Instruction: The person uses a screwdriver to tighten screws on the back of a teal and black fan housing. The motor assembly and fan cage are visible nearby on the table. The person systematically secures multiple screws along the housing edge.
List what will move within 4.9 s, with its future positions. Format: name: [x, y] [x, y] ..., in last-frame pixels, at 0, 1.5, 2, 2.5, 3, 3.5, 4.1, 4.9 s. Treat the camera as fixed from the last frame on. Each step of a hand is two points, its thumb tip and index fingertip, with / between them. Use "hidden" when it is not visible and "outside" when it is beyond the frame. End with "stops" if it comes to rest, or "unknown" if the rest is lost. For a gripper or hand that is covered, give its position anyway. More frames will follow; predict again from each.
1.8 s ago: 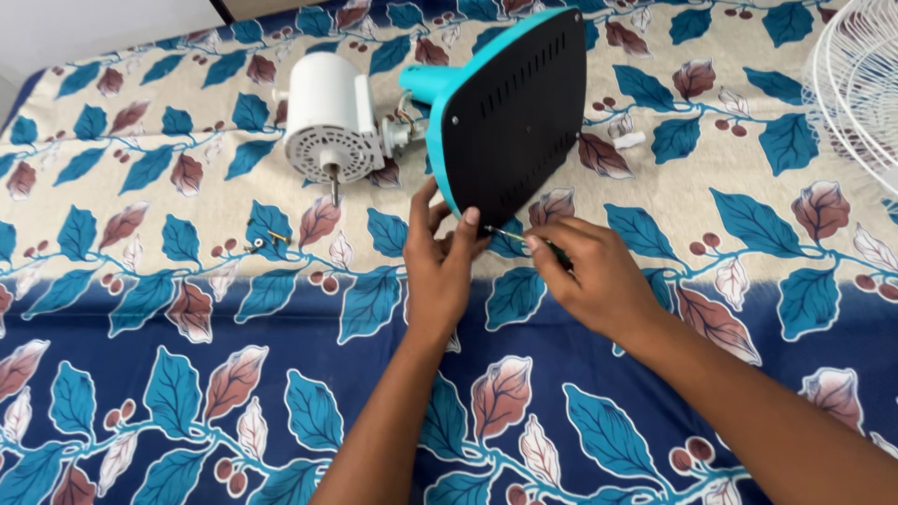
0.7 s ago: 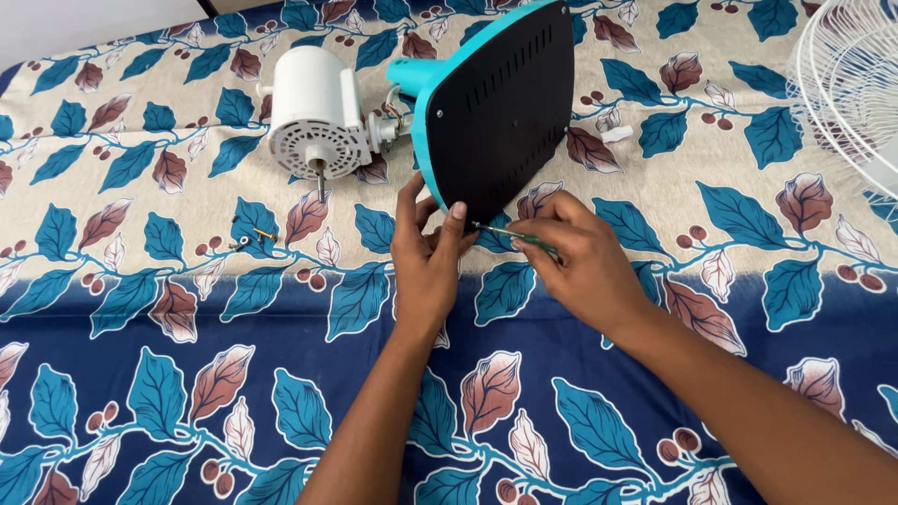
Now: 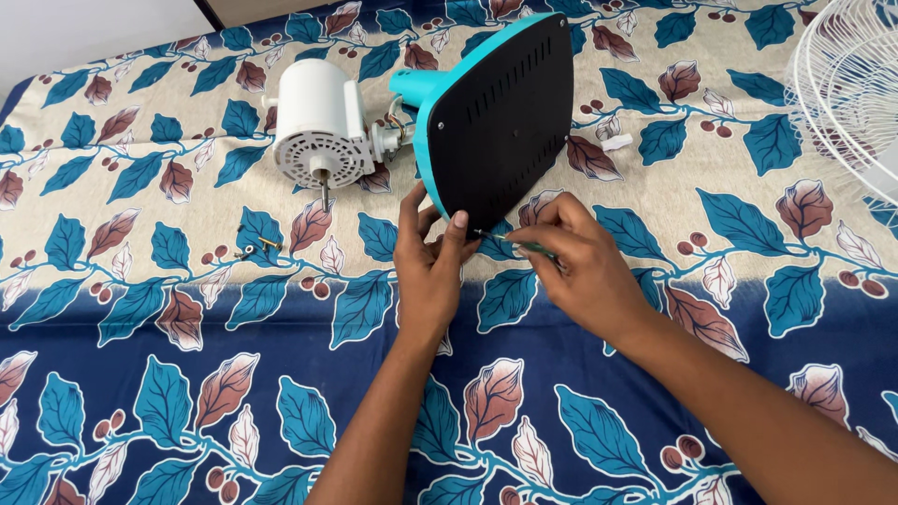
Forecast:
left hand: [460, 212]/[428, 179] [461, 216]/[427, 181] [467, 267]/[437, 175] [461, 239]/[449, 182] [464, 234]/[463, 220] [466, 247]/[466, 215] stops

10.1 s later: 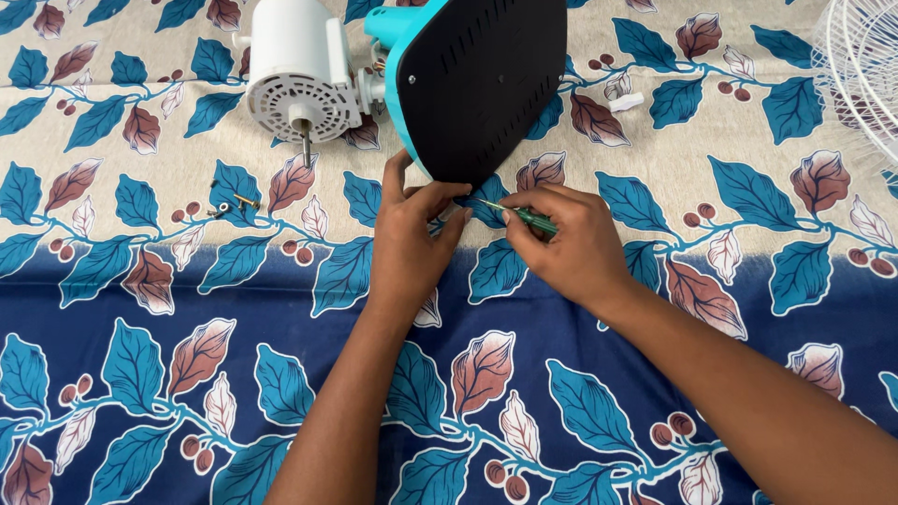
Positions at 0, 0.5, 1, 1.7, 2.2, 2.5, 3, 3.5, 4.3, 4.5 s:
green-handled screwdriver: [521, 215] [518, 209] [520, 206] [516, 206] [525, 176] [498, 187] [496, 194] [498, 191] [470, 273] [474, 268]
left hand: [468, 215]/[464, 186] [456, 205]/[443, 124] [455, 200]/[442, 124] [457, 202]/[443, 122] [461, 209]/[452, 136] [458, 208]/[456, 136] [455, 214]/[457, 138] [453, 214]/[457, 138] [422, 202]/[414, 155] [430, 216]/[417, 144]
right hand: [510, 219]/[505, 202] [507, 212]/[506, 198] [509, 211]/[504, 194] [508, 214]/[502, 196] [496, 214]/[508, 193] [470, 201]/[482, 187] [472, 203]/[480, 183] [484, 202]/[486, 188] [463, 302]/[455, 269] [471, 284]/[459, 269]

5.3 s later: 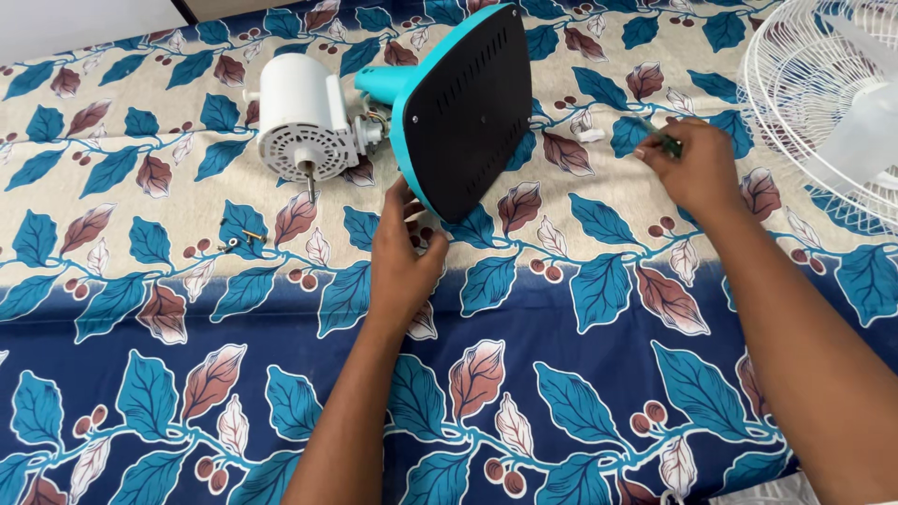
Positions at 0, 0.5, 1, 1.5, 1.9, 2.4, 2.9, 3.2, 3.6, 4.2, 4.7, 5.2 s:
teal and black fan base: [463, 109] [461, 109] [459, 109] [462, 113] [487, 122] [497, 143] [502, 155] stops
green-handled screwdriver: [662, 139] [593, 92] [495, 108] [523, 189] [537, 193] [531, 213] [520, 223] [518, 218] [517, 213] [518, 209] stops
left hand: [438, 232]/[411, 171] [446, 211]/[376, 144] [455, 218]/[433, 157] [453, 193]/[392, 141] [459, 181]/[429, 145] [465, 215]/[437, 187] [464, 207]/[445, 206] [473, 208]/[446, 186] [479, 216]/[419, 157] stops
right hand: [637, 154]/[647, 142] [589, 121]/[586, 85] [488, 118]/[477, 102] [522, 194]/[515, 183] [540, 199]/[531, 188] [544, 226]/[529, 205] [515, 237]/[513, 212] [512, 232]/[506, 203] [517, 226]/[511, 197] [518, 222]/[511, 190] [519, 222]/[513, 191] [520, 216]/[518, 185]

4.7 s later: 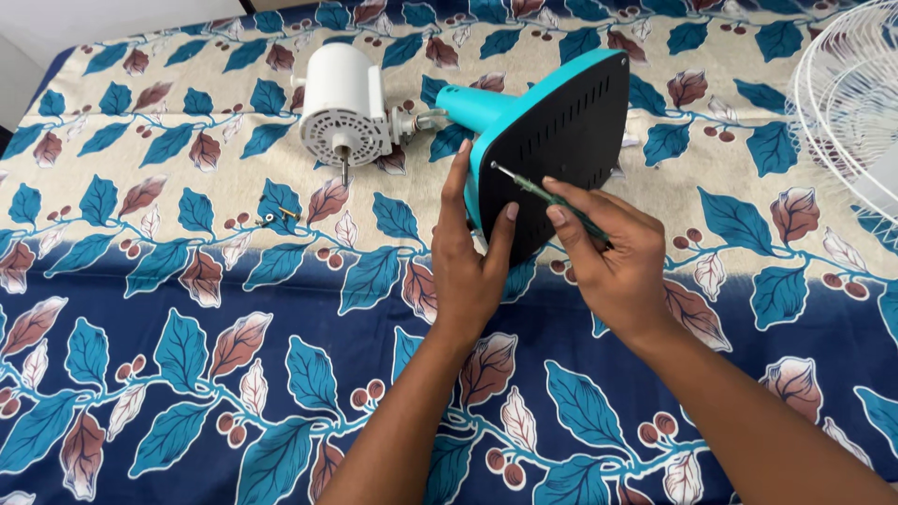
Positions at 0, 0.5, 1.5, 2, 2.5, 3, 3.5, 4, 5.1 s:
green-handled screwdriver: [550, 199] [554, 195] [552, 197] [549, 193] [543, 174] [552, 192] [557, 180] [565, 188] [556, 180]
right hand: [552, 214]/[548, 184] [554, 209]/[554, 178] [554, 210]/[554, 181] [559, 195]/[553, 189] [569, 194]/[551, 158] [563, 199]/[554, 196] [570, 194]/[566, 175] [581, 199]/[558, 172] [584, 200]/[561, 169]

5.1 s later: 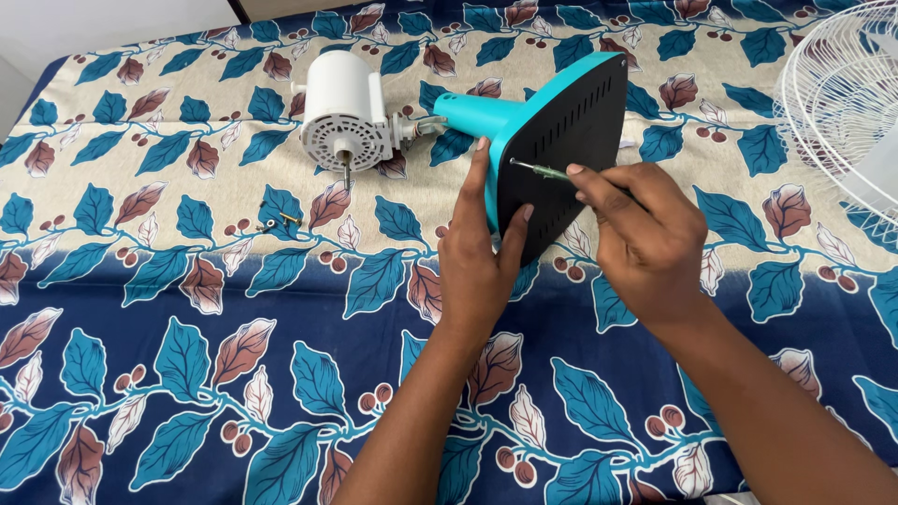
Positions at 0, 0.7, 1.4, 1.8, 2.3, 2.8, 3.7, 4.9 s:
green-handled screwdriver: [567, 177] [573, 184] [577, 186] [563, 182] [569, 180] [561, 188] [567, 199] [564, 176]
right hand: [594, 196]/[573, 165] [583, 187]/[580, 161] [589, 209]/[560, 197] [571, 199]/[567, 175] [580, 196]/[565, 176] [561, 201]/[555, 175] [564, 201]/[555, 180] [585, 194]/[554, 159]

